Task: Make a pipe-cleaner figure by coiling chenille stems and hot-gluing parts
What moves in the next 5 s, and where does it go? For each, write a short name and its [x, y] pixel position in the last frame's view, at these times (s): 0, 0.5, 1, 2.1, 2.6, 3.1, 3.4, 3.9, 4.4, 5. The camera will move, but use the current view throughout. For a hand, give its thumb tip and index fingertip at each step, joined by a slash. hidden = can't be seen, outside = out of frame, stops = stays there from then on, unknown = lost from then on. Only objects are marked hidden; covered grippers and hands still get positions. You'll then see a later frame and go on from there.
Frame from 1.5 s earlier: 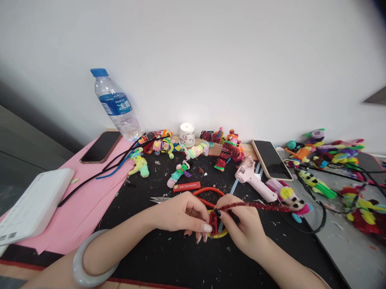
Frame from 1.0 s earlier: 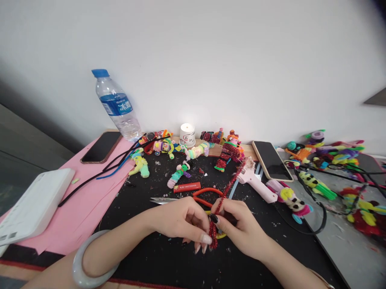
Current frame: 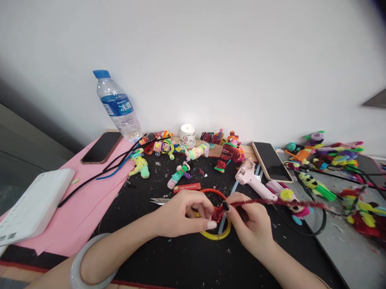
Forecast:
dark red glitter pipe cleaner: [253, 201] [253, 222] [256, 219] [242, 222] [243, 223] [249, 219] [249, 213] [249, 212] [249, 214] [247, 210]
left hand: [218, 227]/[212, 219] [214, 216]/[217, 214] [212, 212]/[215, 214] [208, 209]/[211, 209] [207, 209]/[210, 210] [211, 211]/[209, 218] [214, 213]/[209, 221] [215, 215]/[211, 216] [214, 209]/[209, 219] [214, 209]/[209, 220]
right hand: [227, 205]/[223, 213] [229, 210]/[222, 211] [229, 209]/[221, 210] [223, 209]/[213, 209] [222, 208]/[214, 211] [221, 208]/[216, 213] [220, 208]/[220, 217] [221, 206]/[222, 218] [219, 207]/[222, 220] [218, 207]/[221, 221]

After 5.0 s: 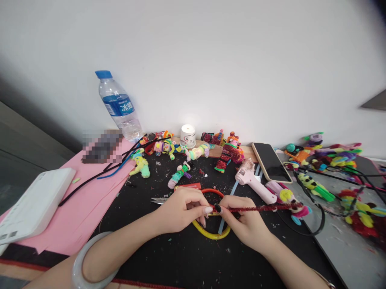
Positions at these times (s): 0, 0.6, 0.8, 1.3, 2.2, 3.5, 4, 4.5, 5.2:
dark red glitter pipe cleaner: [247, 210] [243, 206] [246, 204] [256, 198] [256, 198] [257, 200] [258, 202] [259, 201] [252, 217]
left hand: [214, 208]/[210, 219] [214, 207]/[211, 219] [211, 198]/[210, 210] [207, 195]/[202, 202] [206, 194]/[207, 199] [208, 198]/[204, 202] [210, 199]/[205, 205] [207, 192]/[205, 201] [212, 207]/[214, 206]
right hand: [219, 207]/[222, 221] [222, 206]/[225, 221] [226, 201]/[229, 217] [232, 193]/[233, 208] [232, 194]/[234, 209] [232, 194]/[233, 209] [231, 195]/[231, 210] [230, 195]/[230, 210] [223, 207]/[216, 209]

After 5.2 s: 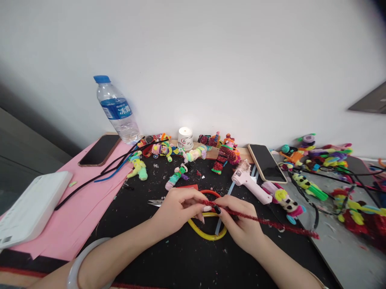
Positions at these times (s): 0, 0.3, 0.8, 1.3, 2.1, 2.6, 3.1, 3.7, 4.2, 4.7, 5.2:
dark red glitter pipe cleaner: [247, 217] [245, 220] [236, 221] [205, 217] [186, 217] [186, 212] [187, 214] [192, 220] [190, 220] [181, 215] [179, 214]
pink hot glue gun: [248, 181] [248, 181] [248, 181] [248, 181] [246, 177] [259, 163] [240, 188] [234, 190] stops
left hand: [209, 207]/[210, 207] [209, 207]/[210, 205] [207, 202]/[206, 194] [198, 182]/[198, 184] [195, 180]/[193, 181] [194, 179]/[194, 179] [195, 180]/[195, 174] [199, 185]/[200, 176] [196, 181]/[200, 176] stops
right hand: [219, 208]/[212, 209] [218, 208]/[211, 209] [223, 209]/[222, 216] [226, 195]/[220, 187] [248, 185]/[252, 175] [254, 174]/[258, 167] [231, 195]/[224, 191] [227, 199]/[219, 196] stops

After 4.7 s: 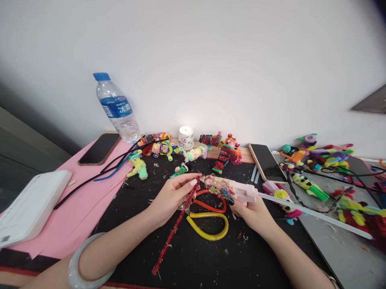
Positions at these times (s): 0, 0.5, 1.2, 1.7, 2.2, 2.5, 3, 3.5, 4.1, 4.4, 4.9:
dark red glitter pipe cleaner: [182, 215] [179, 213] [181, 218] [180, 218] [180, 217] [179, 217] [180, 216] [180, 213] [181, 212] [189, 218] [220, 223]
pink hot glue gun: [235, 190] [233, 191] [231, 193] [230, 195] [230, 194] [231, 193] [233, 191] [247, 181] [244, 176] [248, 179] [248, 179]
left hand: [196, 181]/[200, 175] [197, 180]/[200, 176] [196, 180]/[199, 175] [196, 180]/[199, 176] [196, 180]/[198, 176] [196, 180]/[199, 176] [197, 181]/[199, 177] [195, 178]/[197, 174] [191, 174]/[192, 169] [194, 178]/[195, 174] [203, 186]/[204, 182]
right hand: [227, 198]/[221, 198] [227, 199]/[220, 198] [225, 202]/[218, 198] [224, 204]/[215, 198] [224, 203]/[215, 196] [225, 201]/[218, 198] [227, 199]/[221, 198] [238, 187]/[236, 180] [248, 184]/[256, 168] [225, 195]/[228, 187] [213, 213]/[209, 221]

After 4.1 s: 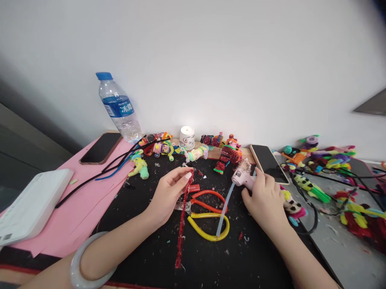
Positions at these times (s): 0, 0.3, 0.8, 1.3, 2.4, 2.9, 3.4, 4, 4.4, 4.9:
dark red glitter pipe cleaner: [183, 212] [191, 218] [221, 223] [226, 218] [235, 206] [232, 204] [225, 205] [225, 201] stops
left hand: [192, 174]/[193, 169] [196, 179]/[197, 174] [205, 187]/[206, 182] [205, 188]/[205, 179] [208, 195]/[209, 185] [215, 220]/[223, 218] [215, 234]/[215, 238] [214, 218]/[222, 225] [214, 221]/[222, 226] [215, 218]/[212, 211]
right hand: [249, 185]/[257, 169] [226, 195]/[229, 188] [215, 214]/[211, 221] [218, 210]/[214, 216] [225, 203]/[223, 215] [223, 206]/[221, 218] [217, 210]/[222, 223] [220, 204]/[223, 213] stops

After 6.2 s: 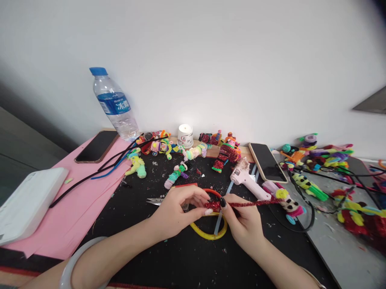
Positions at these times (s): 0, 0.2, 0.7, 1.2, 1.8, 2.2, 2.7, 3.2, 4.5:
dark red glitter pipe cleaner: [235, 205] [237, 206] [237, 206] [232, 205] [232, 208] [232, 202] [230, 202] [225, 195] [203, 202]
left hand: [211, 212]/[211, 203] [209, 213]/[210, 205] [207, 208]/[212, 206] [205, 203]/[209, 202] [206, 203]/[209, 203] [205, 200]/[209, 197] [204, 200]/[208, 199] [202, 191]/[202, 182] [193, 178]/[194, 178]
right hand: [223, 203]/[217, 213] [223, 204]/[216, 211] [223, 204]/[215, 210] [219, 205]/[213, 195] [217, 205]/[209, 202] [217, 201]/[211, 197] [216, 201]/[210, 197] [220, 195]/[216, 193] [233, 192]/[224, 179]

